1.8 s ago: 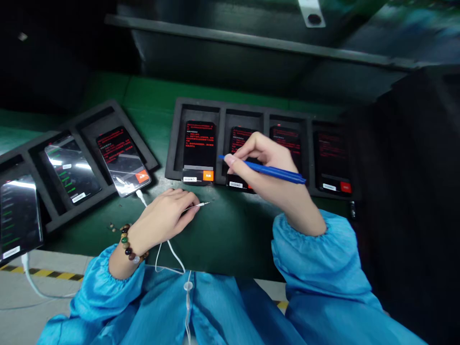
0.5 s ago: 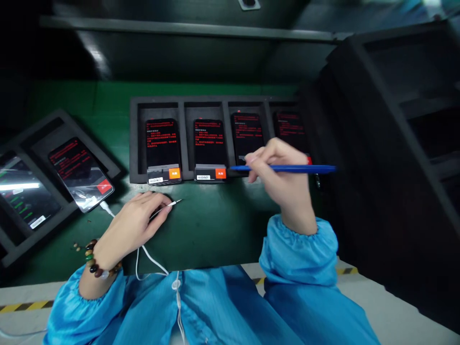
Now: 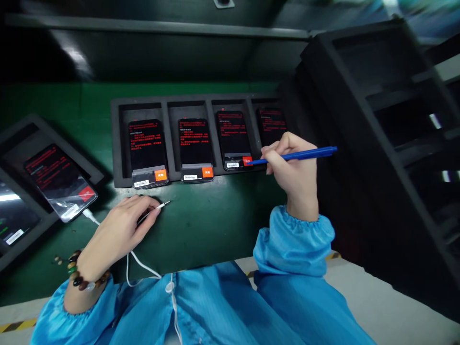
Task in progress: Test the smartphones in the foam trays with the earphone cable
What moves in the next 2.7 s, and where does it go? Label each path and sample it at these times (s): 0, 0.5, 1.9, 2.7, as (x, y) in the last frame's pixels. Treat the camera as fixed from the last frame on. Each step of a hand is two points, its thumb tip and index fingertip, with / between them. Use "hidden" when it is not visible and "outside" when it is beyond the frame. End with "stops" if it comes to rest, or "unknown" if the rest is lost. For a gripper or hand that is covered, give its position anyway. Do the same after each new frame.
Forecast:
blue stylus pen: (293, 156) (291, 156) (330, 164) (234, 211)
white earphone cable: (128, 261) (128, 261) (130, 260) (146, 255)
left hand: (160, 211)/(159, 213) (160, 211)/(159, 213) (161, 212)/(159, 213) (153, 200)/(161, 207)
right hand: (258, 148)/(278, 161) (256, 151)/(278, 162) (310, 148)/(322, 166) (248, 208)/(246, 194)

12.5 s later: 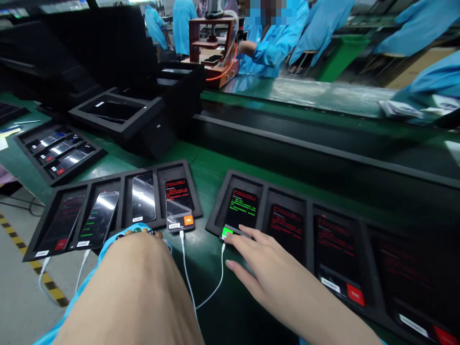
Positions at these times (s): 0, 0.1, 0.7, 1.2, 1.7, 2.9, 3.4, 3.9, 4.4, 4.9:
white earphone cable: (218, 285) (218, 285) (218, 285) (218, 285) (216, 314) (280, 339) (276, 338) (274, 335) (271, 334) (265, 337)
right hand: (232, 261)/(224, 250) (232, 261)/(225, 252) (240, 252)/(233, 235) (277, 207)/(273, 201) (281, 202)/(279, 197) (282, 205)/(278, 202) (274, 221)/(276, 201) (271, 241)/(275, 194) (285, 213)/(276, 199) (280, 209)/(270, 199)

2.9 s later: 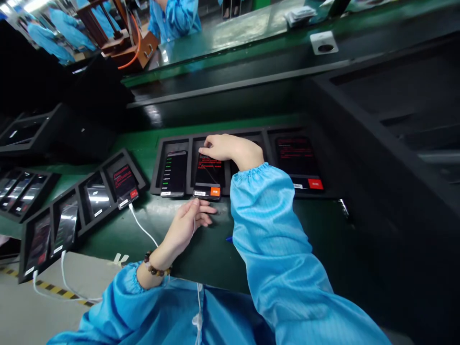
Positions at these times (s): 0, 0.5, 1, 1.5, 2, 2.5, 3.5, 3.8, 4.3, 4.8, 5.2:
white earphone cable: (191, 235) (189, 236) (188, 235) (186, 235) (183, 239) (180, 241) (183, 237) (184, 236) (186, 238) (190, 254) (222, 255)
left hand: (205, 196)/(208, 205) (205, 194)/(212, 204) (205, 198)/(213, 206) (205, 197)/(211, 208) (203, 200)/(211, 210) (203, 204)/(211, 211) (203, 200)/(212, 209) (203, 201)/(212, 208) (204, 201)/(211, 209) (203, 198)/(197, 214) (252, 202)/(247, 213)
right hand: (199, 150)/(205, 150) (198, 165)/(202, 150) (200, 181)/(200, 145) (205, 155)/(203, 148) (202, 154)/(200, 150) (200, 159)/(200, 154) (201, 195)/(191, 153) (202, 196)/(190, 153) (200, 192)/(192, 151) (236, 139)/(244, 138) (239, 135)/(245, 141)

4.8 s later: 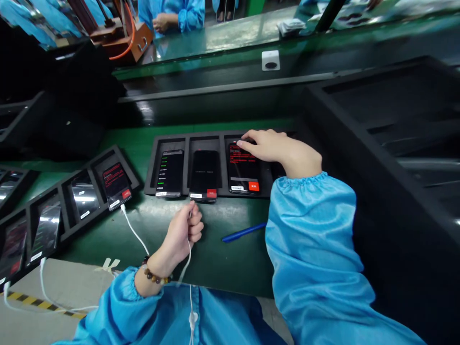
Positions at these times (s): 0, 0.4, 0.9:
white earphone cable: (188, 257) (218, 259) (223, 261)
left hand: (200, 199)/(193, 216) (250, 203)/(244, 213) (253, 202)/(245, 210)

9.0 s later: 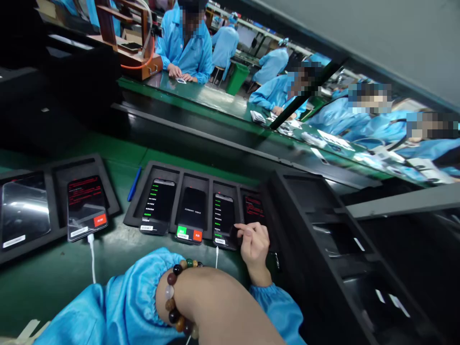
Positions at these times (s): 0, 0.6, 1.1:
right hand: (246, 229)/(234, 232) (245, 244)/(235, 227) unknown

